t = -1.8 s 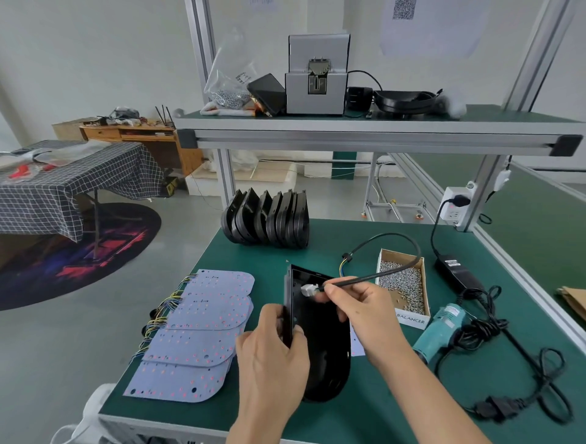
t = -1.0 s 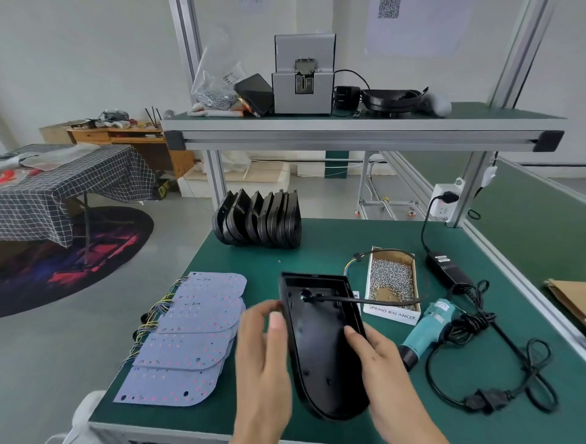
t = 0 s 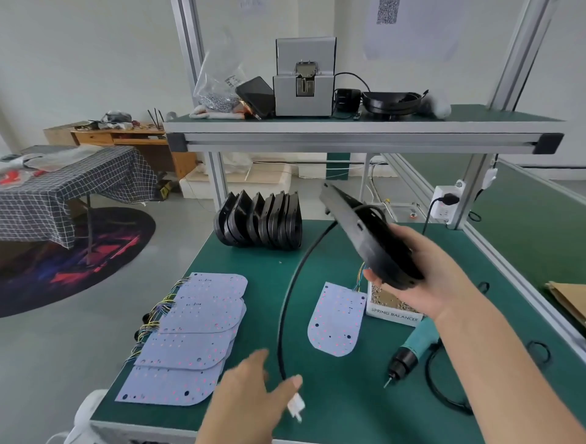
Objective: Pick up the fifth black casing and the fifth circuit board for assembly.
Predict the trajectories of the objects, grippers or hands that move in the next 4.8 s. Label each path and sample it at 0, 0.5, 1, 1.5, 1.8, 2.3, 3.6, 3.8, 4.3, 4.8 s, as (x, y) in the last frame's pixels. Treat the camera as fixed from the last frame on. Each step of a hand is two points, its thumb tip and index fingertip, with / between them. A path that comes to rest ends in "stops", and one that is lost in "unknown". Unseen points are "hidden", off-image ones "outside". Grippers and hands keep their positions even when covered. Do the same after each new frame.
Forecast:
black plastic casing: (371, 236) (330, 282) (317, 267) (323, 284) (307, 316) (303, 337) (314, 333) (313, 330) stops
white LED circuit board with cable: (336, 319) (336, 319) (336, 319) (336, 319) (336, 319) (356, 298) hidden hidden (345, 378) (349, 387)
left hand: (301, 372)/(274, 344) (301, 268)/(314, 254) (267, 331)/(265, 375) (273, 311)/(272, 277) (276, 265)/(291, 264) (272, 299)/(286, 302) (293, 279)/(299, 276) (291, 286)/(295, 282) (295, 285)/(297, 271) (302, 293)/(308, 261)
right hand: (384, 227)/(372, 230) (345, 254)/(328, 271) (327, 246)/(309, 257) (334, 259)/(333, 279) (322, 285)/(326, 307) (337, 260)/(325, 241) (295, 277)/(296, 277) (294, 277)/(286, 268) (298, 272)/(285, 262) (294, 275)/(291, 267)

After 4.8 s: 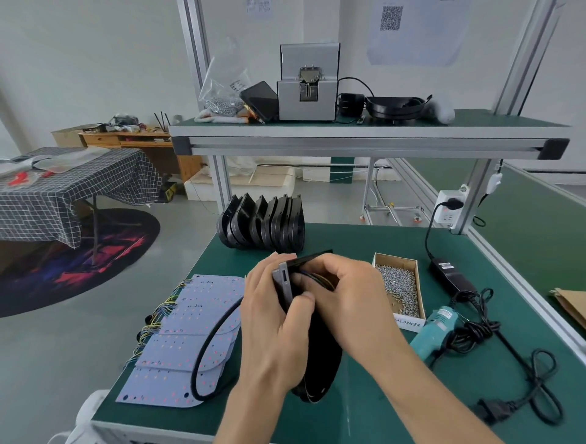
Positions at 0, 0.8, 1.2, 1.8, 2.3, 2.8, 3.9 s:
black plastic casing: (314, 331) (315, 327) (328, 319) (312, 321) (316, 341) (310, 353) (305, 361)
white LED circuit board with cable: (348, 394) (366, 380) (385, 385) (353, 367) (398, 386) (420, 378) (420, 377)
left hand: (303, 298)/(309, 265) (297, 288)/(300, 278) (295, 267)/(307, 263) (281, 263)/(282, 288) (287, 273)/(296, 288) (294, 285)/(287, 300) (290, 285)/(278, 299)
right hand: (295, 279)/(293, 271) (344, 271)/(346, 244) (346, 270)/(331, 284) (323, 405)/(329, 306) (384, 377)/(340, 320) (389, 331)/(374, 326) (395, 332)/(364, 330)

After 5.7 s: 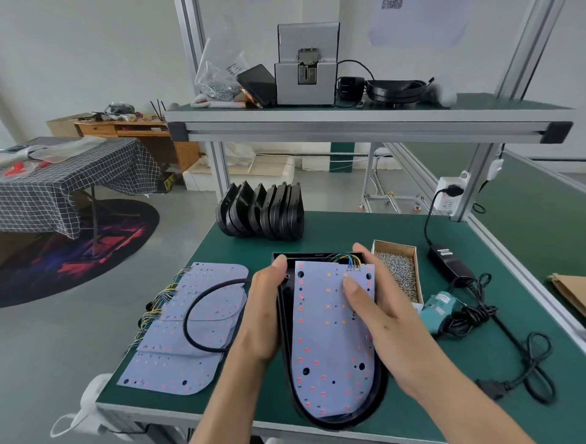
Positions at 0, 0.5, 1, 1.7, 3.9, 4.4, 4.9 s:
black plastic casing: (331, 341) (353, 341) (371, 336) (361, 344) (446, 339) (405, 374) (357, 335)
white LED circuit board with cable: (332, 336) (351, 341) (371, 336) (363, 344) hidden hidden (348, 342)
left hand: (286, 254)/(323, 270) (296, 262)/(335, 268) (316, 271)/(343, 295) (325, 280)/(328, 291) (349, 281)/(359, 297) (355, 272)/(357, 303) (344, 270)/(331, 298)
right hand: (349, 279)/(352, 241) (361, 287)/(377, 243) (383, 282)/(404, 232) (367, 296)/(377, 246) (460, 283)/(422, 251) (405, 315)/(395, 292) (419, 270)/(399, 252)

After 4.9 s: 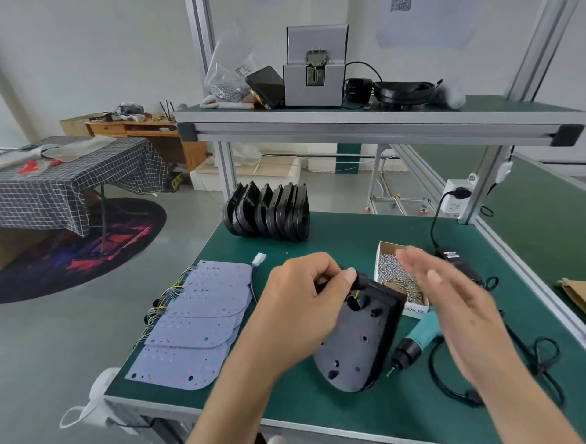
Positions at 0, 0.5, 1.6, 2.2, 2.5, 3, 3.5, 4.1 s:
black plastic casing: (362, 334) (353, 372) (347, 362) (365, 373) (366, 377) (350, 355) (351, 361) (400, 293)
left hand: (349, 270)/(336, 297) (348, 269)/(338, 300) (351, 260)/(342, 291) (363, 259)/(344, 290) (366, 265)/(349, 293) (351, 250)/(341, 282) (331, 222)/(337, 249) (346, 315)/(337, 324)
right hand: (425, 271)/(405, 253) (348, 292)/(340, 287) (350, 320)/(330, 298) (345, 339)/(348, 335) (341, 337)/(345, 336) (357, 333)/(351, 284) (345, 334)/(340, 326) (401, 307)/(415, 303)

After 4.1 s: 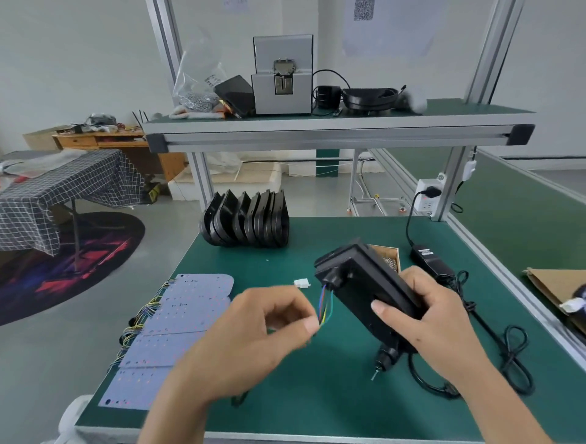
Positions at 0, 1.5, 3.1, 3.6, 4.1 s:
black plastic casing: (374, 295) (376, 343) (372, 305) (367, 310) (363, 313)
left hand: (319, 322)/(312, 331) (339, 291)/(348, 280) (336, 288)/(346, 273) (328, 280)/(340, 283) (326, 280)/(341, 287)
right hand: (374, 309)/(389, 304) (382, 341)/(376, 249) (330, 348)/(379, 253) unknown

